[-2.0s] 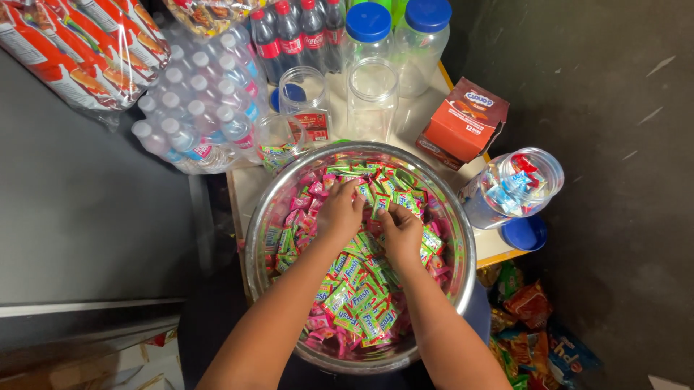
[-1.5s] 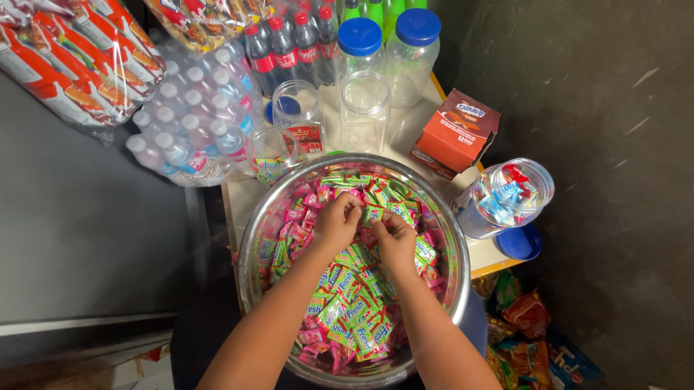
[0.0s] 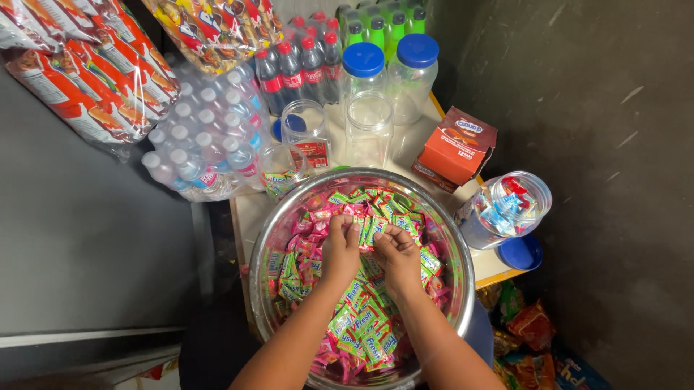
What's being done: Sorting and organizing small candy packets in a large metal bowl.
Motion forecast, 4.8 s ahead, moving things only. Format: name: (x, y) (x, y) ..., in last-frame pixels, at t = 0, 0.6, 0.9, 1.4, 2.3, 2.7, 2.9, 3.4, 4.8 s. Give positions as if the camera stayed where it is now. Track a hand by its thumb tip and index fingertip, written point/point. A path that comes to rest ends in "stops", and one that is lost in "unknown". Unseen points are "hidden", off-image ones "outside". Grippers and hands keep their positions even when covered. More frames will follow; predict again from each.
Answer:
bunch of green V Fresh candy packets: (370, 230) (352, 206) (294, 169) (273, 169) hidden hidden hidden hidden hidden
left hand: (356, 227)/(350, 221) (347, 222)/(334, 207) (290, 183)/(281, 170) (262, 173)/(259, 166) (331, 202)/(329, 189) (338, 208)/(340, 206) (335, 210)/(342, 208) (360, 204)/(344, 186) (356, 205)/(349, 190)
right hand: (378, 235)/(381, 229) (361, 214)/(364, 208) (304, 173)/(305, 169) (278, 165)/(282, 155) (373, 224)/(371, 220) (365, 224)/(363, 215) (366, 225)/(368, 213) (366, 226)/(377, 208) (375, 211)/(374, 210)

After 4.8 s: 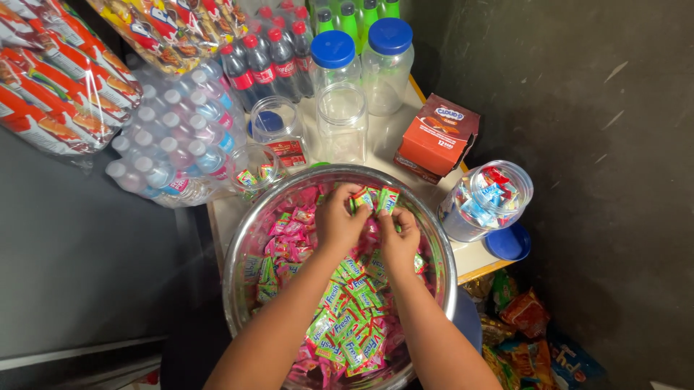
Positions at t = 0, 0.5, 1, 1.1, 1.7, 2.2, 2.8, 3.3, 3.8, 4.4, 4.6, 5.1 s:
bunch of green V Fresh candy packets: (375, 199) (356, 213) (361, 213) (361, 213) (345, 214) (261, 148) hidden hidden hidden hidden hidden hidden
bunch of green V Fresh candy packets: hidden hidden hidden hidden hidden hidden hidden hidden (352, 195) (356, 210) (371, 201) (364, 207)
left hand: (367, 207)/(359, 191) (352, 221)/(346, 212) (349, 226)/(342, 220) (350, 227)/(343, 219) (339, 223)/(334, 212) (250, 151)/(244, 144) (280, 173)/(285, 163) (338, 203)/(329, 187) (355, 204)/(347, 191) (349, 204)/(349, 200) (334, 189)/(336, 187) (336, 206)/(326, 194)
right hand: (388, 212)/(386, 211) (361, 222)/(362, 217) (370, 218)/(376, 213) (368, 220)/(374, 213) (355, 226)/(355, 216) (271, 158)/(267, 146) (327, 166)/(325, 159) (387, 227)/(387, 218) (370, 223)/(380, 195) (357, 221)/(357, 210) (372, 207)/(373, 212) (366, 212)/(368, 216)

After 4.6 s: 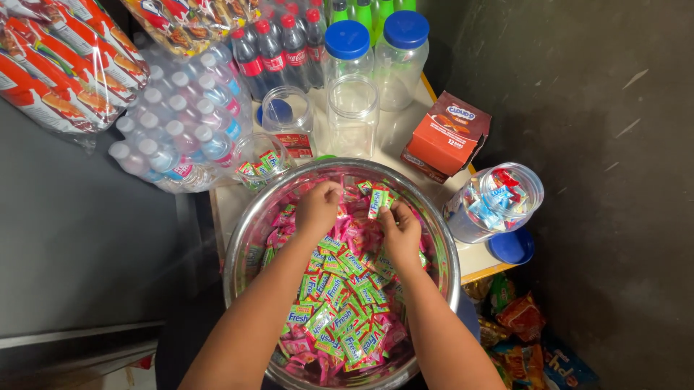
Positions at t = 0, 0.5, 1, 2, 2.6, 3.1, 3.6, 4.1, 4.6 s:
bunch of green V Fresh candy packets: (378, 203) (371, 209) (374, 207) (374, 206) (382, 201) (398, 204) (391, 202) (394, 198) (410, 194)
left hand: (340, 191)/(342, 188) (342, 207)/(331, 195) (342, 208)/(336, 216) (352, 197)/(326, 199) (366, 190)/(356, 192) (389, 196)/(362, 184) (368, 195)/(367, 189) (378, 190)/(376, 183) (387, 199)/(369, 195)
right hand: (380, 210)/(380, 214) (373, 214)/(375, 218) (376, 213)/(377, 217) (376, 211)/(380, 216) (382, 209)/(382, 215) (401, 211)/(398, 207) (395, 211)/(394, 212) (400, 204)/(396, 201) (418, 200)/(416, 198)

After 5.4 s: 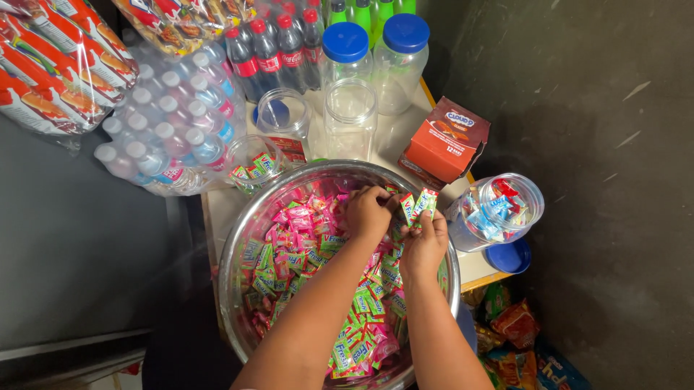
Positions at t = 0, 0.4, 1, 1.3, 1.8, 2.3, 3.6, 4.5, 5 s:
bunch of green V Fresh candy packets: (419, 206) (412, 205) (328, 198) (275, 170) hidden hidden hidden hidden hidden
bunch of green V Fresh candy packets: hidden hidden hidden hidden hidden hidden hidden (328, 215) (374, 219)
left hand: (399, 199)/(386, 199) (384, 198)/(375, 183) (321, 202)/(317, 183) (267, 173)/(264, 167) (261, 165)/(254, 156) (310, 234)/(312, 226) (302, 227)/(303, 219) (320, 223)/(327, 204) (321, 214)/(333, 203)
right hand: (430, 212)/(426, 210) (419, 214)/(419, 211) (336, 204)/(335, 187) (283, 171)/(285, 168) (281, 168)/(283, 158) (333, 243)/(340, 226) (322, 257)/(321, 235) (328, 234)/(335, 221) (371, 231)/(375, 223)

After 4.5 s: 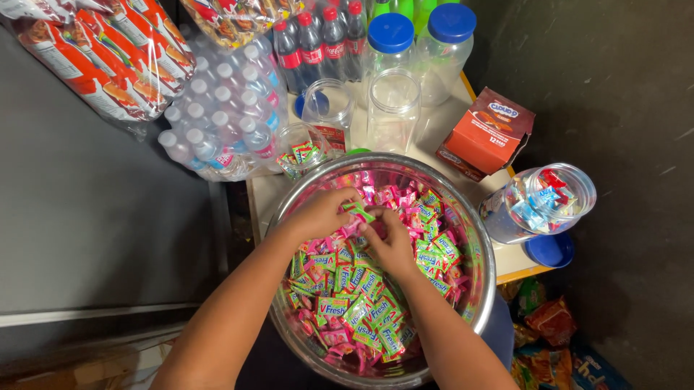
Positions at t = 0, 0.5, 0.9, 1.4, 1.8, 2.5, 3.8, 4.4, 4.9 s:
bunch of green V Fresh candy packets: (359, 210) (405, 214) (455, 217) (438, 215) (408, 229) (299, 178) hidden hidden hidden
bunch of green V Fresh candy packets: hidden hidden hidden hidden hidden hidden (429, 203) (422, 213) (390, 233)
left hand: (351, 219)/(358, 200) (352, 209)/(362, 198) (427, 224)/(429, 202) (415, 217)/(413, 207) (389, 224)/(396, 223) (292, 185)/(289, 176) (432, 211)/(417, 189) (428, 215)/(422, 208) (392, 236)/(386, 219)
right hand: (359, 230)/(365, 216) (403, 227)/(407, 218) (454, 224)/(452, 223) (439, 220)/(437, 218) (416, 238)/(411, 233) (308, 185)/(310, 173) (433, 230)/(446, 212) (435, 237)/(435, 213) (399, 245)/(406, 235)

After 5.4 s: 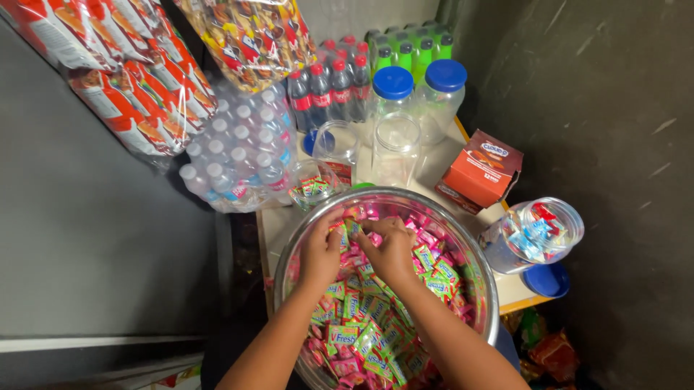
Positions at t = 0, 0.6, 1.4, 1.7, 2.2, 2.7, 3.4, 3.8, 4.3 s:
bunch of green V Fresh candy packets: (347, 230) (335, 210) (320, 184) stops
bunch of green V Fresh candy packets: hidden hidden hidden hidden (369, 274) (372, 271) (377, 271) (377, 276) (348, 233)
left hand: (341, 229)/(340, 211) (304, 174)/(297, 162) (377, 270)/(377, 256) (385, 277)/(383, 264) (365, 264)/(368, 251) (361, 268)/(359, 251) (371, 275)/(378, 250) (368, 270)/(369, 252) (337, 226)/(333, 218)
right hand: (355, 238)/(361, 227) (325, 180)/(328, 171) (400, 264)/(400, 251) (398, 268)/(412, 253) (400, 260)/(403, 255) (383, 283)/(388, 279) (379, 287)/(386, 254) (385, 282)/(385, 272) (356, 242)/(355, 232)

